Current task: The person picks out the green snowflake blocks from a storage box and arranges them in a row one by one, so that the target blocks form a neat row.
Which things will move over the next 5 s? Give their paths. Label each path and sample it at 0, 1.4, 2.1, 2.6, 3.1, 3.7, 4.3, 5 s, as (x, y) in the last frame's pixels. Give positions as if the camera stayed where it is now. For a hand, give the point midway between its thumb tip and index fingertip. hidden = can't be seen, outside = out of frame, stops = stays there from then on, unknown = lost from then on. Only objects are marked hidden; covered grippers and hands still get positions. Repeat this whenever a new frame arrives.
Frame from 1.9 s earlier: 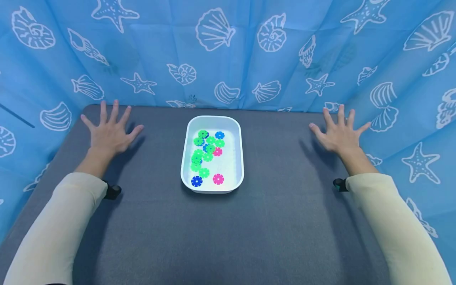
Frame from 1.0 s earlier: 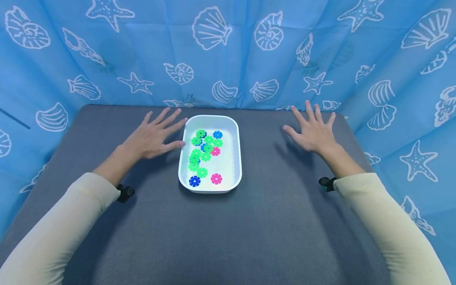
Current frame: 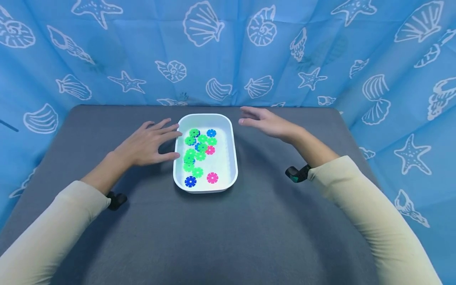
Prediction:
right hand: (244, 114) (195, 149) (194, 152) (192, 152) (190, 153) (185, 153) (190, 153) (202, 150)

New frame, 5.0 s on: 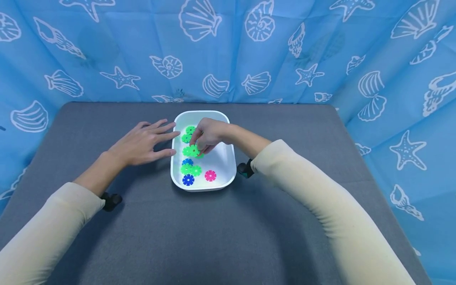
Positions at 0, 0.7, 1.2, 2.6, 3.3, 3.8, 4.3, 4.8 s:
green snowflake block: (195, 150) (238, 134) (246, 142) (242, 145) stops
right hand: (200, 148) (245, 132) (254, 140) (251, 134) (222, 132) (203, 151) (195, 162) (192, 166)

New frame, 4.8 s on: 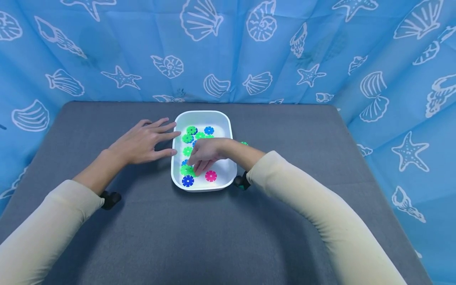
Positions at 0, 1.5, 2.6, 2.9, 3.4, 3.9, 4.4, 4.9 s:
green snowflake block: (185, 169) (185, 167) (183, 166) (182, 165) (185, 163) (200, 153) (227, 143) (250, 133)
right hand: (193, 166) (190, 162) (184, 160) (183, 161) (186, 158) (205, 149) (232, 139) (258, 131)

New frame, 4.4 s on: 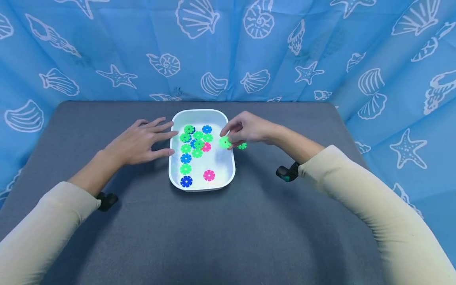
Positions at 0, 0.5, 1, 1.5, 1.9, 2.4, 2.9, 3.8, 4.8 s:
green snowflake block: (225, 142) (248, 132) (255, 143) (253, 144) stops
right hand: (229, 138) (256, 130) (264, 140) (261, 141) (261, 142) (260, 142) (256, 130) (216, 134) (199, 161)

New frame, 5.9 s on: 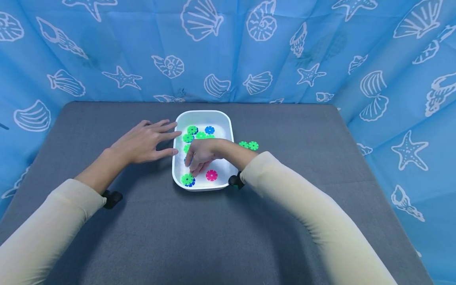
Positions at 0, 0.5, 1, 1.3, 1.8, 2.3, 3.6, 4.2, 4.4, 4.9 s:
green snowflake block: (187, 179) (186, 180) (183, 181) (181, 180) (181, 179) (184, 179) (248, 139) (262, 142) (264, 145) (264, 146)
dark blue snowflake block: (190, 183) (190, 183) (188, 185) (186, 184) (184, 183) (199, 176) stops
right hand: (192, 168) (192, 172) (189, 174) (187, 178) (186, 179) (190, 175) (254, 137) (270, 141) stops

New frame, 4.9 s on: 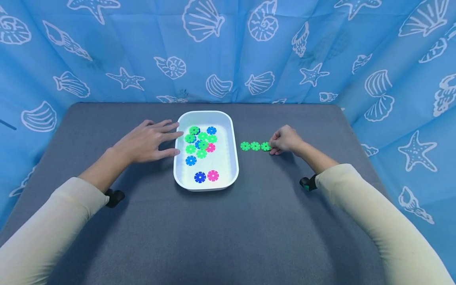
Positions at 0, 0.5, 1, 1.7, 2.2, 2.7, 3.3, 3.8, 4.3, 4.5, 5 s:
green snowflake block: (203, 144) (203, 144) (203, 144) (203, 144) (203, 144) (200, 145) (191, 147) (188, 146) stops
right hand: (274, 144) (275, 146) (270, 137) (234, 118) (211, 129) (205, 139) (198, 142) (194, 144) (193, 145) (194, 143) (194, 141)

